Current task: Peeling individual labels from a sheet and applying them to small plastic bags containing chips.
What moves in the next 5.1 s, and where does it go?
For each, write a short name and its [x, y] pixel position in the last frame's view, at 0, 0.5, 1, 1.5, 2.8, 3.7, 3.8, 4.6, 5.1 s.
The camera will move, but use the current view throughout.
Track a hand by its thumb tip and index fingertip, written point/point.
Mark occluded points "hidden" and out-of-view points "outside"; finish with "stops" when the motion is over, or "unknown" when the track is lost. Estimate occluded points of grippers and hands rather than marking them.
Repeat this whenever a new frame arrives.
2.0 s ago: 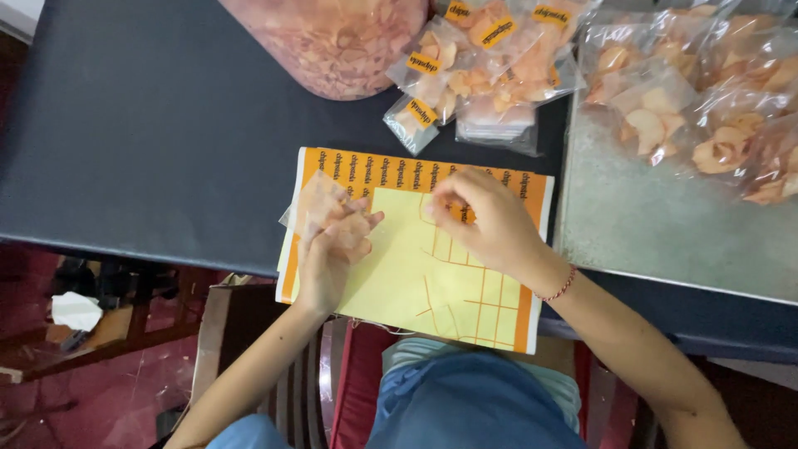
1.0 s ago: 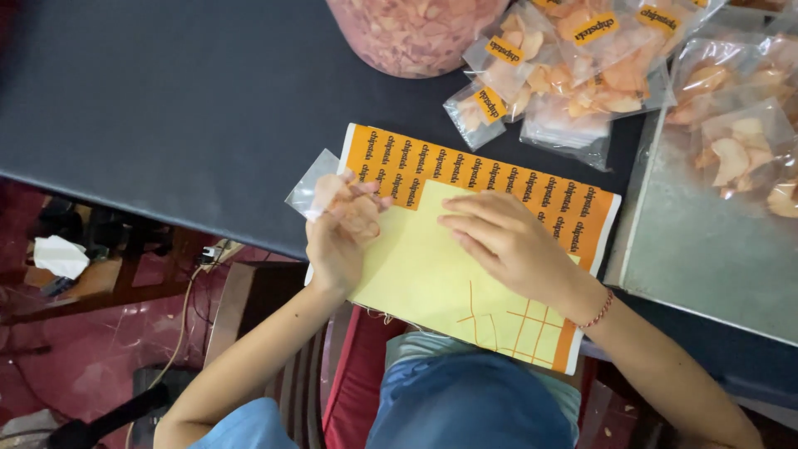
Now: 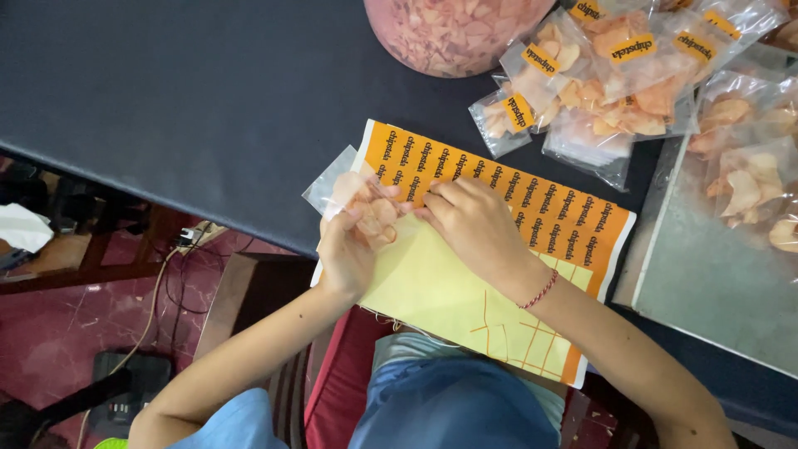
small clear bag of chips: [355, 200] [355, 203] [355, 207] [356, 205] [357, 205] [361, 206] [366, 205] [413, 212] [414, 215]
orange chipstela label: [414, 188] [414, 188] [414, 188] [414, 188] [415, 191] [435, 183] [439, 184] [463, 183] [426, 219]
left hand: [358, 212]/[376, 185] [355, 209]/[375, 183] [352, 215]/[371, 200] [355, 217]/[370, 202] [353, 212]/[371, 199] [361, 210]/[383, 191] [369, 213]/[387, 198] [416, 230]/[417, 206] [419, 232]/[417, 200]
right hand: [415, 209]/[426, 201] [418, 217]/[425, 201] [403, 210]/[419, 205] [407, 204]/[415, 199] [424, 194]/[428, 206] [450, 195]/[444, 187] [454, 193]/[448, 186] [490, 189]/[493, 172] [441, 213]/[454, 174]

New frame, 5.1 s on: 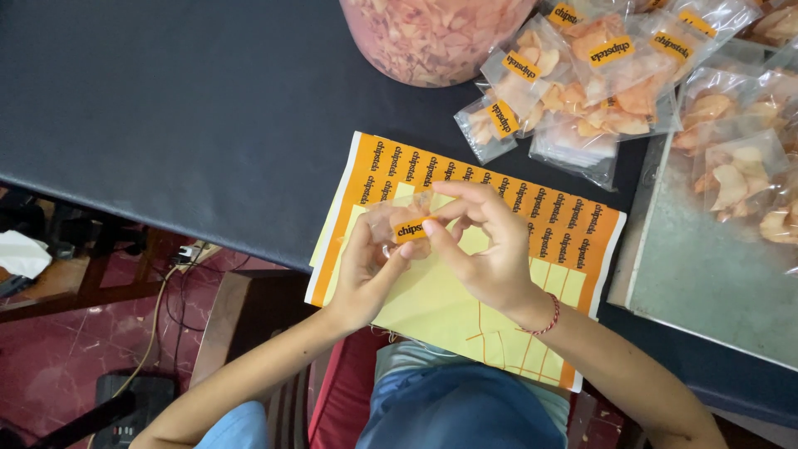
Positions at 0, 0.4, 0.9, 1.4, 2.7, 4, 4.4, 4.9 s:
small clear bag of chips: [400, 226] [398, 227] [399, 228] [398, 231] [394, 236] [396, 246] [401, 246] [413, 247]
orange chipstela label: [413, 228] [410, 232] [410, 234] [409, 235] [402, 238] [398, 239] [402, 241] [410, 239]
left hand: [406, 242]/[403, 210] [410, 245]/[403, 209] [417, 248]/[406, 203] [414, 251]/[404, 206] [396, 246]/[394, 226] [377, 241]/[393, 223] [378, 237]/[400, 219] [400, 244]/[412, 213]
right hand: [425, 223]/[435, 185] [422, 227]/[428, 187] [422, 227]/[425, 188] [420, 229]/[424, 190] [410, 240]/[415, 199] [405, 238]/[407, 213] [409, 233]/[411, 217] [417, 221]/[416, 217]

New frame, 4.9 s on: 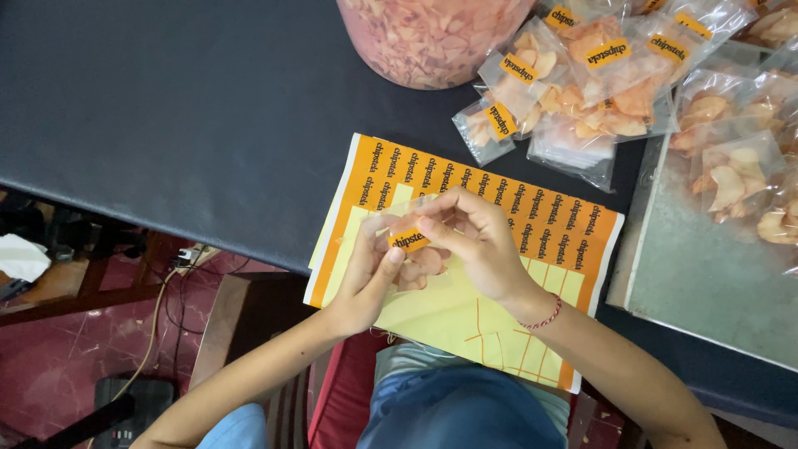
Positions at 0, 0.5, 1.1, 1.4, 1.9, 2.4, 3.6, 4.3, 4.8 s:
small clear bag of chips: [413, 247] [417, 224] [521, 81] [586, 50] [579, 52] stops
small clear bag of chips: hidden hidden outside outside outside outside outside [772, 82] [604, 94]
orange chipstela label: [409, 239] [420, 221] [506, 74] [588, 23] [581, 31] stops
left hand: [399, 244]/[411, 213] [413, 254]/[405, 205] [527, 137]/[510, 97] [631, 57]/[593, 5] [739, 147]/[730, 59] outside outside outside [629, 122]/[591, 93]
right hand: [416, 221]/[415, 218] [437, 202]/[433, 192] [554, 179]/[596, 136] [622, 153]/[686, 99] [682, 125]/[692, 41] outside outside outside [748, 176]/[789, 154]

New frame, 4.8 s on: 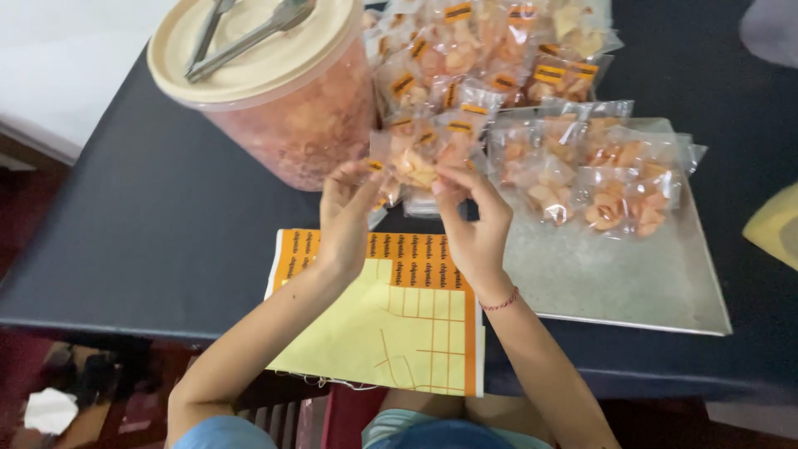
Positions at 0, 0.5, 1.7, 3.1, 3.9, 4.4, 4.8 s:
small clear bag of chips: [418, 162] [362, 202] [298, 289] [314, 311] stops
left hand: [376, 175]/[360, 165] [325, 218]/[341, 192] [260, 279]/[279, 279] [269, 291]/[290, 287] stops
right hand: [432, 185]/[434, 168] [372, 240]/[356, 243] [344, 293]/[333, 288] [326, 259]/[316, 256] [313, 293]/[305, 265] [314, 288]/[314, 276] [310, 282]/[312, 280]

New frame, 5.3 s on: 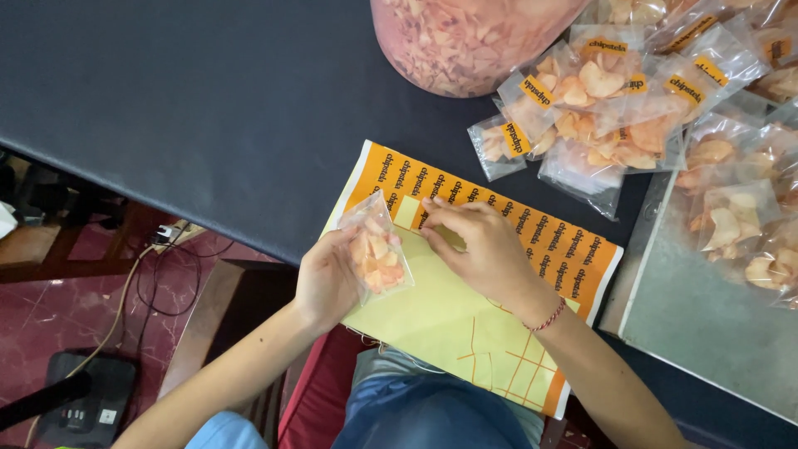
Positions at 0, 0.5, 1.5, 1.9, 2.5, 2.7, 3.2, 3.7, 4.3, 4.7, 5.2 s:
small clear bag of chips: [375, 252] [375, 253] [357, 251] stops
orange chipstela label: [425, 218] [433, 201] [409, 254] [407, 255] [405, 247] stops
left hand: [353, 218]/[386, 220] [352, 222]/[384, 225] [390, 250]/[394, 223] [395, 250]/[391, 225] [388, 245]/[384, 223] stops
right hand: [420, 231]/[421, 230] [437, 207]/[433, 209] [435, 260]/[425, 260] [444, 250]/[422, 253] [430, 251]/[413, 235] [424, 253]/[411, 241] [426, 255]/[420, 250] [430, 251]/[426, 251] [436, 246]/[426, 246] [434, 250]/[424, 247] [429, 247]/[423, 248]

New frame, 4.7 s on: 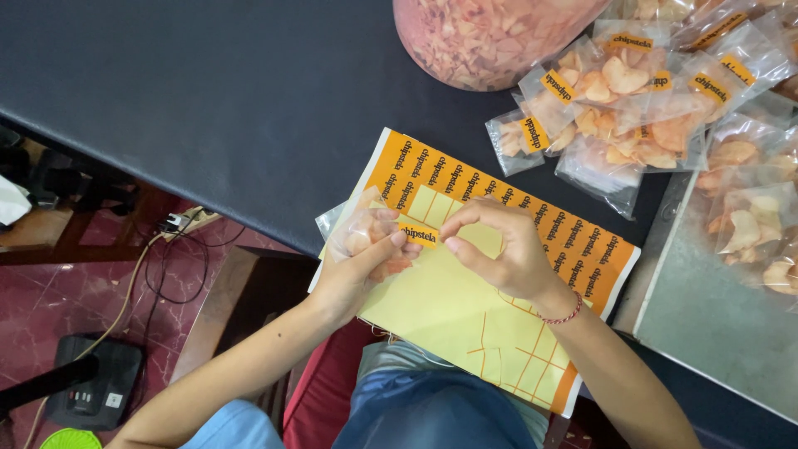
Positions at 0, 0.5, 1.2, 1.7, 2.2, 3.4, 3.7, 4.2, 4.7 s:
small clear bag of chips: [369, 236] [370, 237] [372, 238] [369, 236] [367, 234] [370, 235] [372, 236] [377, 238] [384, 242]
orange chipstela label: [419, 234] [421, 236] [424, 242] [416, 237] [415, 238] [419, 235] [429, 222] [435, 219] [426, 225]
left hand: [403, 234]/[400, 213] [405, 232]/[402, 210] [409, 239]/[404, 217] [405, 234]/[402, 215] [408, 232]/[404, 214] [405, 234]/[403, 212] [407, 237]/[405, 214] [413, 239]/[409, 214] [354, 218]/[412, 205]
right hand: [450, 241]/[440, 237] [445, 238]/[438, 239] [446, 237]/[437, 249] [475, 213]/[457, 224] [466, 222]/[471, 225] [491, 184]/[505, 150] [484, 195]/[479, 160] [447, 219]/[447, 218] [445, 224]/[442, 223]

